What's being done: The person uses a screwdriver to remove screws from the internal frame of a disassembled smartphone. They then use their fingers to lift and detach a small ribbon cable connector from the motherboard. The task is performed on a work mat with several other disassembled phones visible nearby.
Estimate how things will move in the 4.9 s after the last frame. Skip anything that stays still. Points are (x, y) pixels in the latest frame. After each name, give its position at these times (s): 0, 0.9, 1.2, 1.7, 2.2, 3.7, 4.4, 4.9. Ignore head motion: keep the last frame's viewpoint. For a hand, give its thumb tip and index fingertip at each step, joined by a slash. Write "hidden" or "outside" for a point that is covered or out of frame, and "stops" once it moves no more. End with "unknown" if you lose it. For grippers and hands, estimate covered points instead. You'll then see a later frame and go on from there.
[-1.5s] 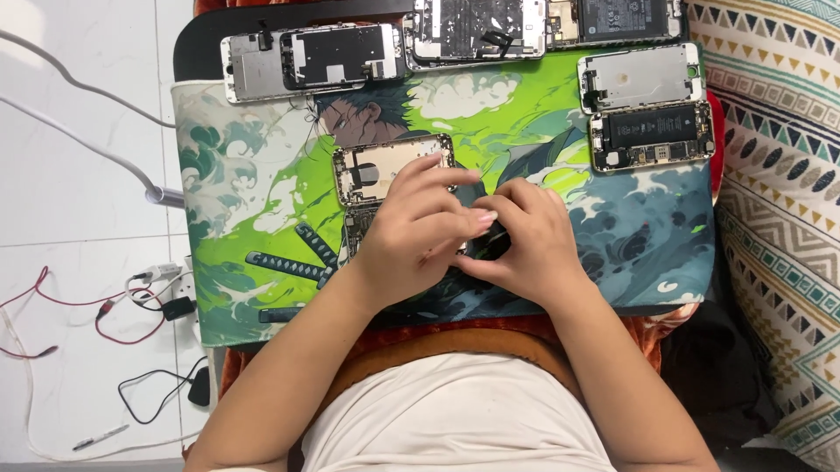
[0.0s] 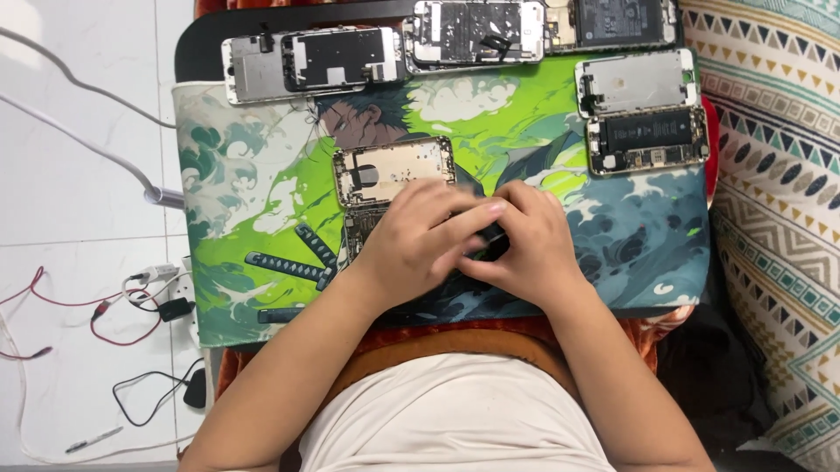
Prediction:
small silver screwdriver: hidden (400, 160) (403, 161) (410, 167) (445, 190) (437, 205) (453, 219) (464, 229)
left hand: (484, 233)/(501, 204) (408, 172)/(394, 121) (412, 171)/(393, 121) (431, 189)/(393, 130) (459, 209)/(433, 152) (447, 215)/(450, 173) (465, 232)/(483, 216) (481, 226)/(479, 233)
right hand: (452, 250)/(477, 210) (450, 255)/(467, 213) (455, 243)/(468, 209) (463, 225)/(466, 205) (472, 220)/(472, 210) (445, 252)/(467, 215) (446, 245)/(472, 213) (451, 243)/(471, 214)

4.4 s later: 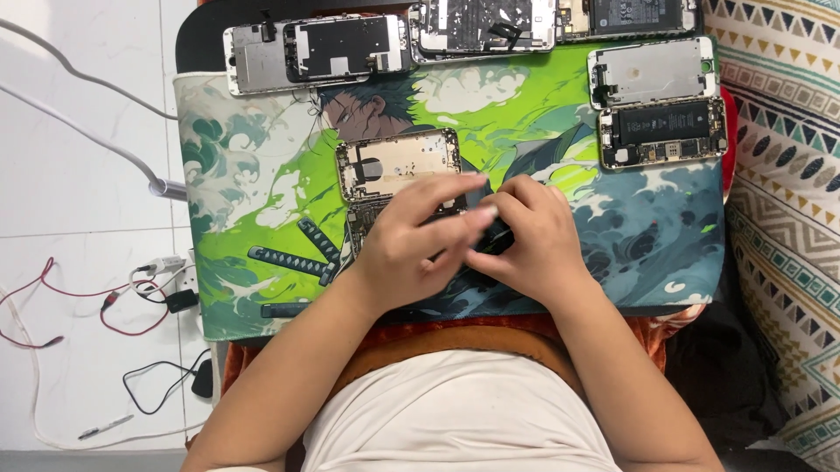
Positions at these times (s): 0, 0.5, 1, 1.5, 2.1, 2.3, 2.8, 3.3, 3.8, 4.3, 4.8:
small silver screwdriver: (463, 216) (474, 226) hidden hidden (386, 151) (394, 155) (394, 157) (385, 155) (384, 151) hidden hidden
left hand: (475, 229)/(494, 214) (492, 224)/(490, 230) (486, 229)/(496, 228) (496, 238)/(500, 214) (393, 163)/(377, 113) (401, 164)/(391, 118) (402, 165)/(390, 120) (399, 165)/(367, 119) (398, 161)/(362, 114) (411, 176)/(401, 143) (408, 177)/(419, 152)
right hand: (456, 242)/(482, 209) (461, 240)/(481, 211) (461, 240)/(481, 208) (468, 238)/(481, 211) (453, 249)/(476, 217) (453, 249)/(476, 217) (455, 243)/(474, 211) (421, 187)/(427, 170) (420, 182)/(424, 165) (427, 179)/(429, 169) (430, 168)/(431, 174)

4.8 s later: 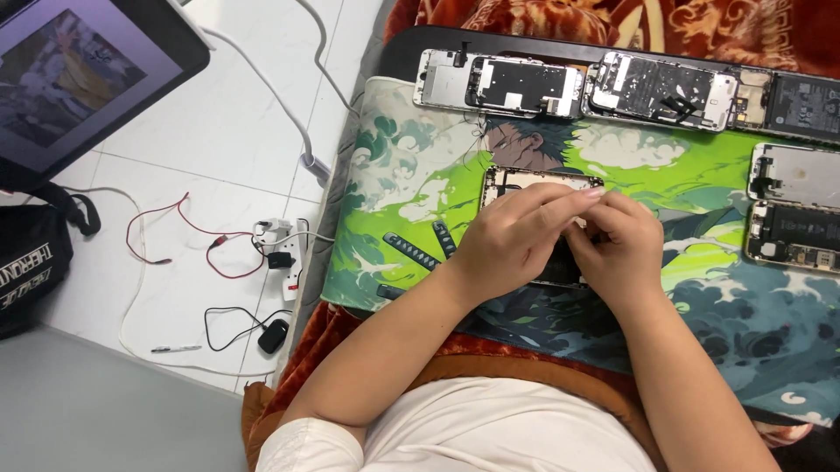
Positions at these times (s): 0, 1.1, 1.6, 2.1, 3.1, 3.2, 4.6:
small silver screwdriver: hidden (586, 236) (590, 248) hidden hidden hidden (540, 187)
left hand: (567, 211)/(602, 190) (588, 253)/(609, 209) (587, 258)/(615, 220) (612, 288)/(614, 293) (616, 285)/(610, 292) (607, 281)/(613, 289) (544, 203)/(546, 150)
right hand: (565, 211)/(566, 216) (560, 286)/(600, 264) (559, 289)/(596, 269) (570, 284)/(593, 268) stops

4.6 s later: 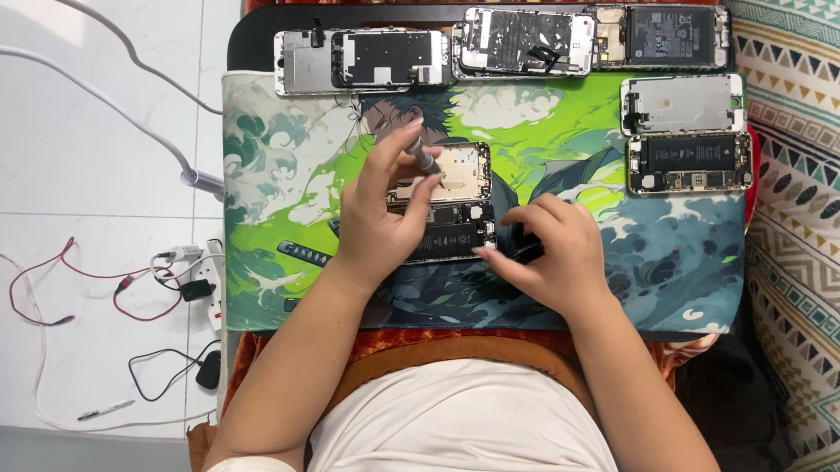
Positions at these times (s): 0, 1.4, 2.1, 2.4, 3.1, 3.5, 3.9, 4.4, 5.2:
small silver screwdriver: (425, 160) (463, 190) (486, 231) (486, 233) hidden hidden hidden (406, 144) (416, 155)
left hand: (436, 175)/(418, 120) (477, 210)/(462, 157) (488, 238)/(500, 208) (485, 241)/(501, 214) (515, 265)/(509, 273) (510, 253)/(507, 265) (489, 239)/(510, 227) (418, 157)/(398, 107) (426, 166)/(409, 121)
right hand: (483, 248)/(503, 224) (478, 247)/(497, 207) (473, 251)/(502, 218) (474, 252)/(503, 219) (466, 264)/(500, 221) (476, 250)/(500, 222) (478, 250)/(499, 223) (469, 255)/(497, 230) (467, 257)/(494, 227)

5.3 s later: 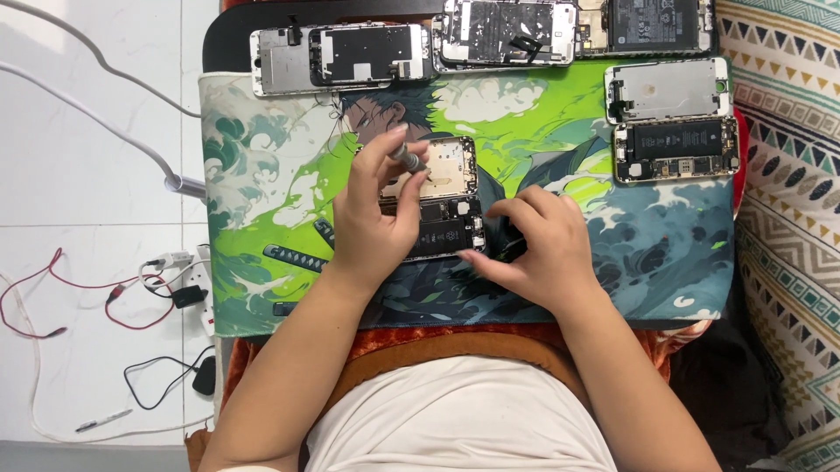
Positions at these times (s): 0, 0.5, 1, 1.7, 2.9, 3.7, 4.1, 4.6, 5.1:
small silver screwdriver: (409, 160) (450, 196) (471, 215) (411, 165) (451, 200) hidden hidden hidden hidden
left hand: (420, 169)/(399, 126) (468, 213)/(446, 166) (482, 223)/(480, 191) (435, 184)/(392, 131) (459, 208)/(461, 172) (476, 209)/(471, 213) (485, 210)/(489, 206) (477, 214)/(470, 224) (483, 209)/(477, 222)
right hand: (464, 251)/(488, 217) (481, 223)/(481, 217) (484, 224)/(485, 221) (462, 253)/(490, 214) (464, 252)/(490, 222) (464, 251)/(490, 221) (465, 250)/(489, 219) (465, 248)/(472, 210) (464, 248)/(479, 217)

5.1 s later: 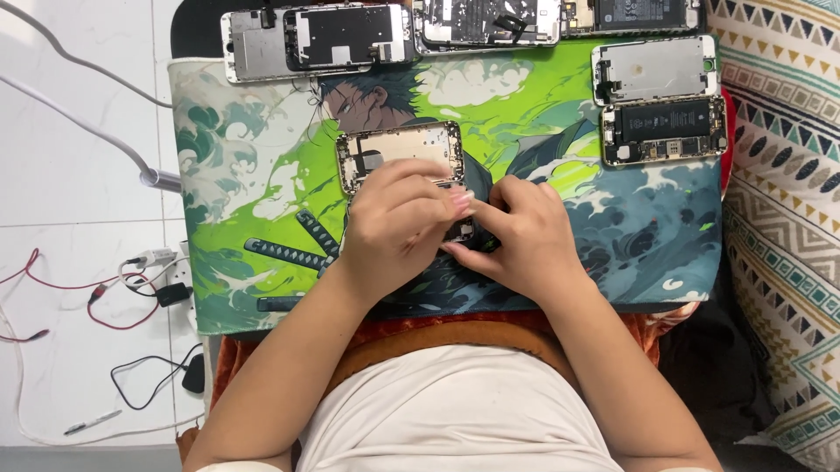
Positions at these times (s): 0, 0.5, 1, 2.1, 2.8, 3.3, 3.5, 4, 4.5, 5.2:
small silver screwdriver: hidden hidden hidden (398, 143) (405, 147) (385, 140) (388, 140) (372, 142) (388, 143) (402, 151)
left hand: (467, 200)/(461, 213) (455, 203)/(467, 209) (462, 214)/(473, 207) (405, 152)/(393, 107) (416, 159)/(392, 111) (401, 151)/(373, 105) (406, 150)/(378, 104) (390, 155)/(348, 108) (401, 155)/(377, 107) (417, 167)/(390, 117)
right hand: (450, 240)/(465, 208) (450, 239)/(465, 204) (450, 241)/(467, 208) (447, 243)/(449, 192) (443, 186)/(448, 161) (426, 158)/(427, 151) (431, 157)/(430, 153) (459, 139)/(457, 145) (440, 165)/(442, 156) (438, 171)/(433, 168)

